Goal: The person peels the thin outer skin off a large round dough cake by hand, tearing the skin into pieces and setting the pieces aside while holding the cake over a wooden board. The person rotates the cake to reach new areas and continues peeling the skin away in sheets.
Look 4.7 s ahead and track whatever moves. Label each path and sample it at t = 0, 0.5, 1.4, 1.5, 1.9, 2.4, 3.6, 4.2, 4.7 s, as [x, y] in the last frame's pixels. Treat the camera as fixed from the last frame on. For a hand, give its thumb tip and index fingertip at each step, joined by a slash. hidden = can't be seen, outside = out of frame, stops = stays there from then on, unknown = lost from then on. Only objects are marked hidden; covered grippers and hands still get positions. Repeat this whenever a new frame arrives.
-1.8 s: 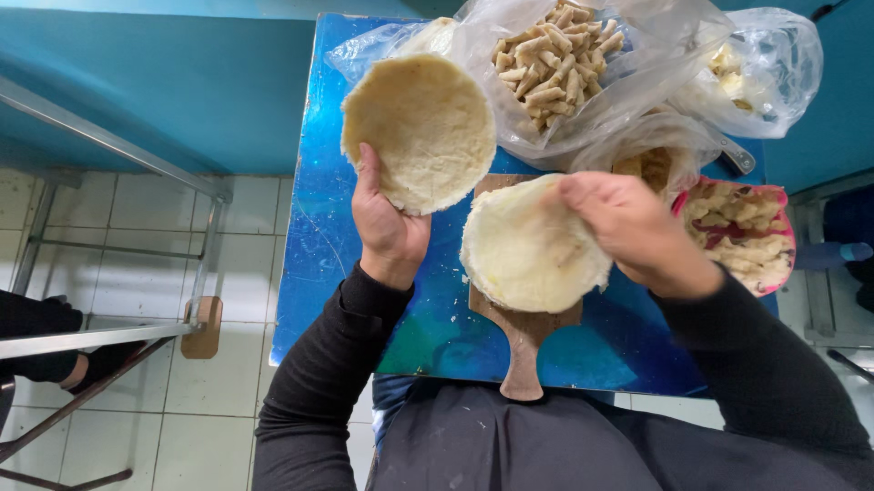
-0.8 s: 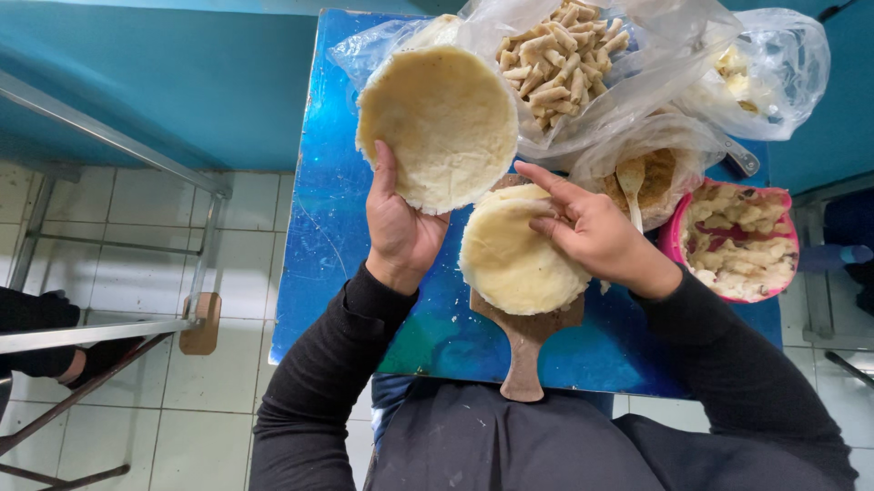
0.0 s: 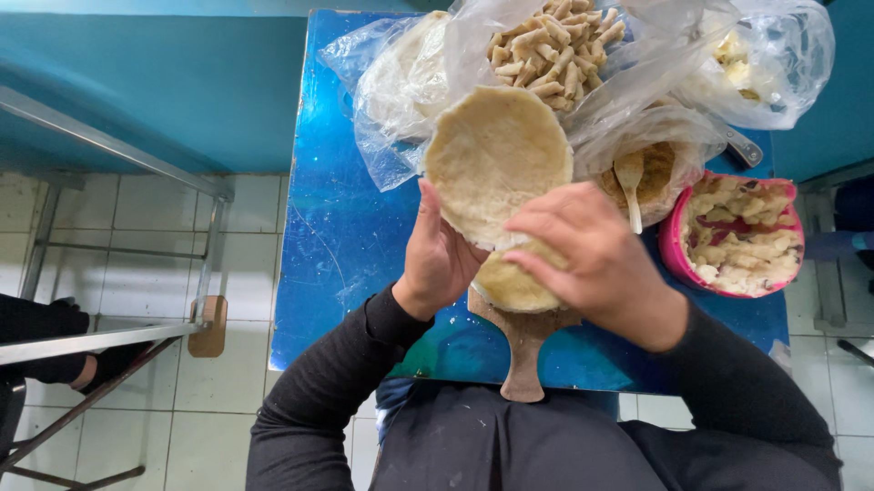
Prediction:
stack of round dough wrappers: [498, 164] [517, 174] [523, 180] [525, 180] [534, 183] [534, 185] [528, 208] [527, 211] [516, 229]
thin round dough sheet: hidden hidden hidden hidden [522, 225] [526, 230] [531, 241] [534, 242] [537, 236]
left hand: [419, 183]/[484, 158] [460, 221]/[488, 167] [484, 258]/[496, 174] [494, 261]/[497, 175] [502, 254]/[506, 193] [506, 260]/[504, 192] [508, 256]/[500, 177] [507, 265]/[507, 172] [495, 213]/[512, 177]
right hand: [515, 254]/[514, 222] [510, 256]/[516, 231] [523, 246]/[525, 234] [531, 237]/[533, 225] [540, 227]/[530, 222] [530, 236]/[523, 217] [538, 221]/[525, 207] [526, 228]/[525, 210] [561, 184]/[562, 174]

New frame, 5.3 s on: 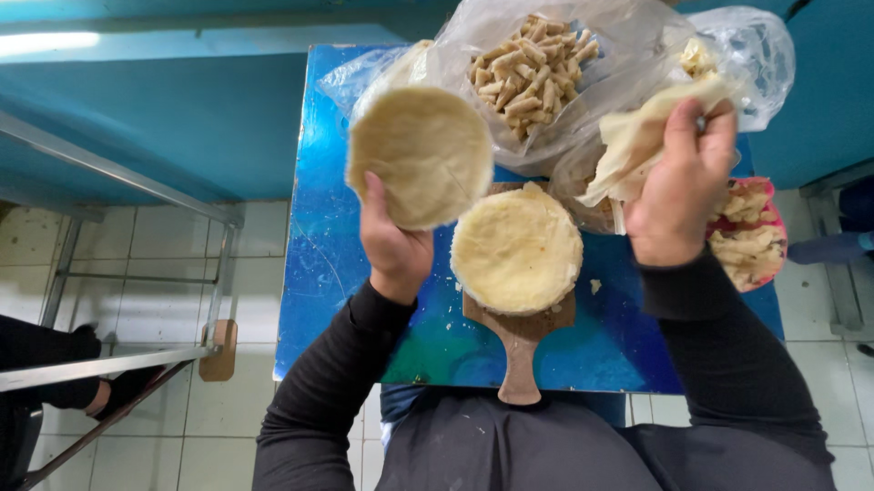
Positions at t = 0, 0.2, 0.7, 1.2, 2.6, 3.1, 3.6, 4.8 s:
stack of round dough wrappers: [421, 157] [386, 142] [410, 145] [420, 149] [477, 176] [495, 187] [507, 194] [522, 206]
thin round dough sheet: [649, 140] [571, 213] [511, 255] [512, 255] [516, 291] stops
left hand: [368, 176]/[386, 142] [338, 162]/[349, 126] [362, 161]/[378, 129] [371, 164]/[386, 133] [405, 179]/[473, 161] [454, 214]/[473, 166] [507, 261]/[485, 180] [508, 284]/[497, 173]
right hand: [680, 99]/[675, 100] [584, 167]/[575, 166] [527, 239]/[506, 195] [528, 229]/[512, 169] [499, 245]/[498, 219] [517, 251]/[512, 239] [522, 247]/[520, 234] [542, 218]/[527, 209]

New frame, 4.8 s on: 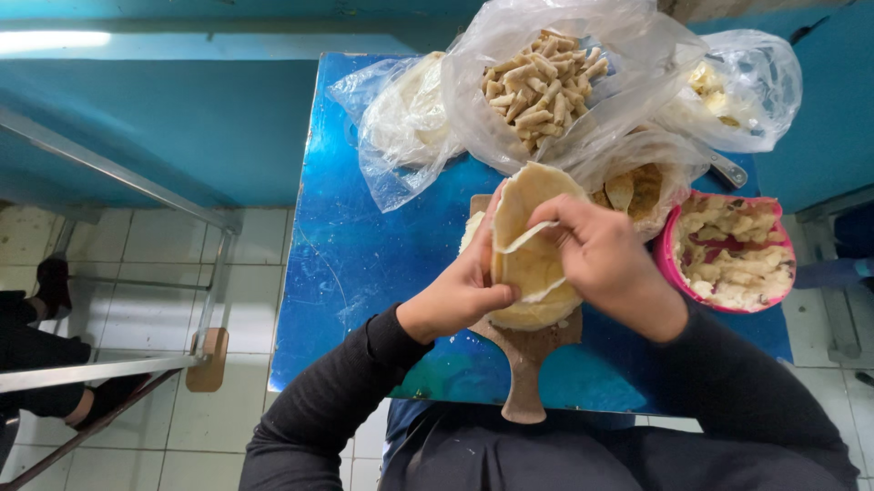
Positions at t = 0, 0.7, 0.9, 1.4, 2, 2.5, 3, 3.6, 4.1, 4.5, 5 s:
stack of round dough wrappers: [530, 218] [529, 219] [518, 224] [523, 225] [514, 242] [486, 211] [436, 166] [435, 173] [468, 176] [505, 198] [513, 214]
thin round dough sheet: [534, 254] [534, 256] [544, 234] [524, 253] [544, 247] [564, 193] [680, 164] [519, 270] [516, 285] stops
left hand: [513, 297]/[505, 184] [515, 258]/[522, 203] [503, 252]/[511, 195] [512, 256]/[531, 247] [498, 239]/[506, 209] [447, 194]/[473, 176] [379, 169]/[411, 144] [381, 175]/[413, 152] [407, 183]/[459, 159] [484, 244]/[485, 176] [492, 236]/[491, 186]
right hand: [550, 230]/[535, 221] [546, 240]/[537, 216] [559, 210]/[552, 201] [524, 263]/[530, 239] [551, 219]/[543, 206] [628, 142]/[615, 146] [729, 122]/[707, 138] [530, 239]/[513, 208] [530, 220]/[533, 199] [514, 258]/[510, 241] [537, 234]/[531, 218]

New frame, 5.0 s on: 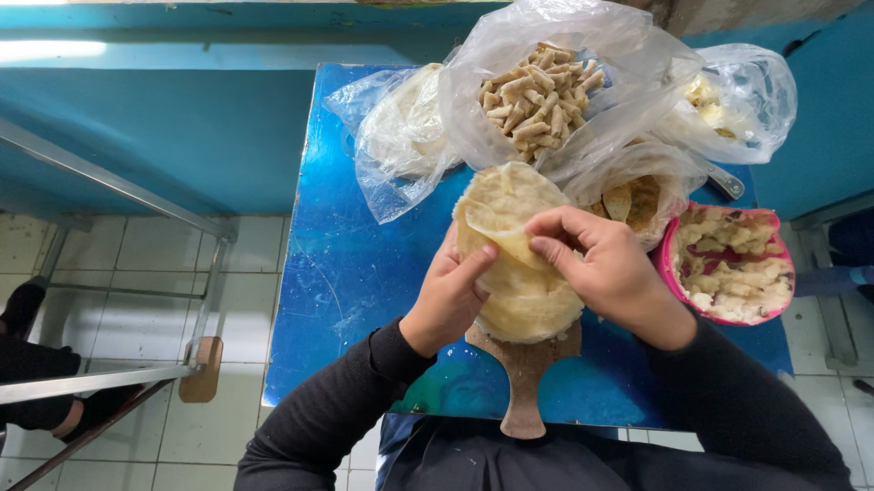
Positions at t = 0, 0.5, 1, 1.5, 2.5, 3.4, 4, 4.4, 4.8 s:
stack of round dough wrappers: [511, 225] [515, 217] [537, 280] [545, 285] [568, 189] [504, 221] [511, 229] [508, 221] [526, 236]
left hand: [490, 248]/[489, 196] [473, 236]/[484, 200] [502, 257]/[528, 231] [507, 262]/[532, 243] [460, 223]/[510, 197] [498, 285]/[524, 229] [501, 284]/[514, 224] [490, 277]/[502, 230] [474, 258]/[510, 224]
right hand: [535, 245]/[529, 229] [528, 265]/[520, 242] [551, 256]/[533, 230] [701, 131]/[698, 145] [580, 233]/[594, 226] [509, 287]/[505, 262] [539, 292]/[521, 265] [547, 262]/[546, 232] [575, 252]/[543, 210]

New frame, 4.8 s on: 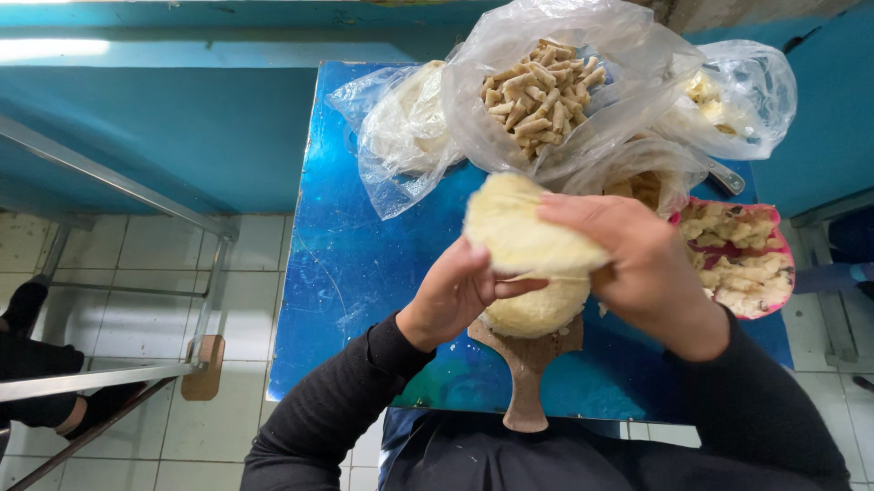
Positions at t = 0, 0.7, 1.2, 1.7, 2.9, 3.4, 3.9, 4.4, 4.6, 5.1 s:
stack of round dough wrappers: [529, 232] [525, 253] [517, 222] [529, 226] [542, 224] [533, 221] [522, 227] [524, 224] [530, 223] [517, 227]
left hand: [476, 253]/[512, 220] [482, 238]/[529, 226] [491, 256]/[519, 226] [509, 292]/[537, 258] [511, 271]/[528, 224] [503, 269]/[476, 195] [493, 252]/[501, 248] [502, 253]/[499, 252] [509, 263]/[503, 258] [503, 259]/[475, 211]
right hand: [576, 247]/[545, 205] [535, 245]/[548, 224] [512, 279]/[517, 267] [521, 279]/[524, 263] [530, 271]/[524, 253] [523, 269]/[519, 255] [523, 251]/[520, 243] [530, 247]/[528, 243] [515, 266]/[524, 257] [512, 264]/[518, 252]

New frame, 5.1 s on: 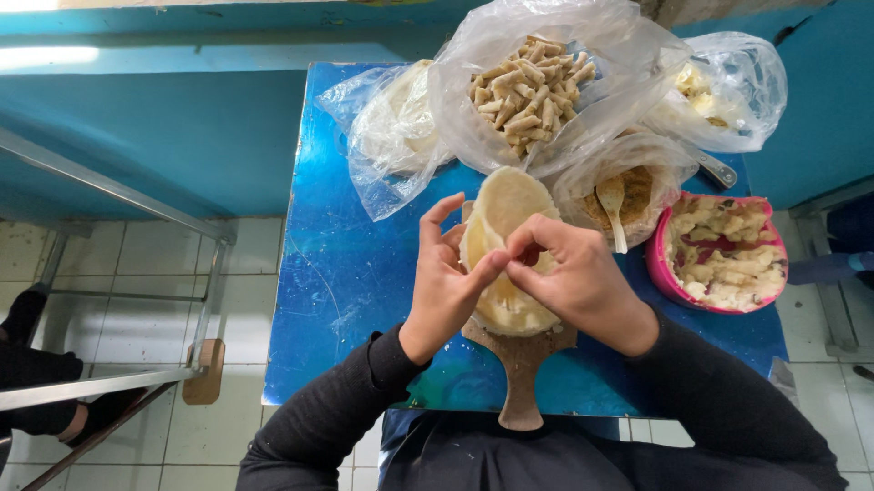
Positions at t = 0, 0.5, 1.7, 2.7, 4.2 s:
stack of round dough wrappers: [509, 225] [488, 218] [499, 197] [511, 243] [483, 221]
thin round dough sheet: [519, 239] [513, 233] [530, 192] [539, 239] [538, 219]
left hand: [496, 258]/[467, 211] [466, 233]/[472, 213] [452, 179]/[484, 164] [493, 221]/[522, 214] [460, 211]/[487, 197]
right hand: [505, 263]/[510, 250] [520, 224]/[520, 190] [588, 161]/[571, 168] [530, 243]/[532, 218] [546, 226]/[525, 208]

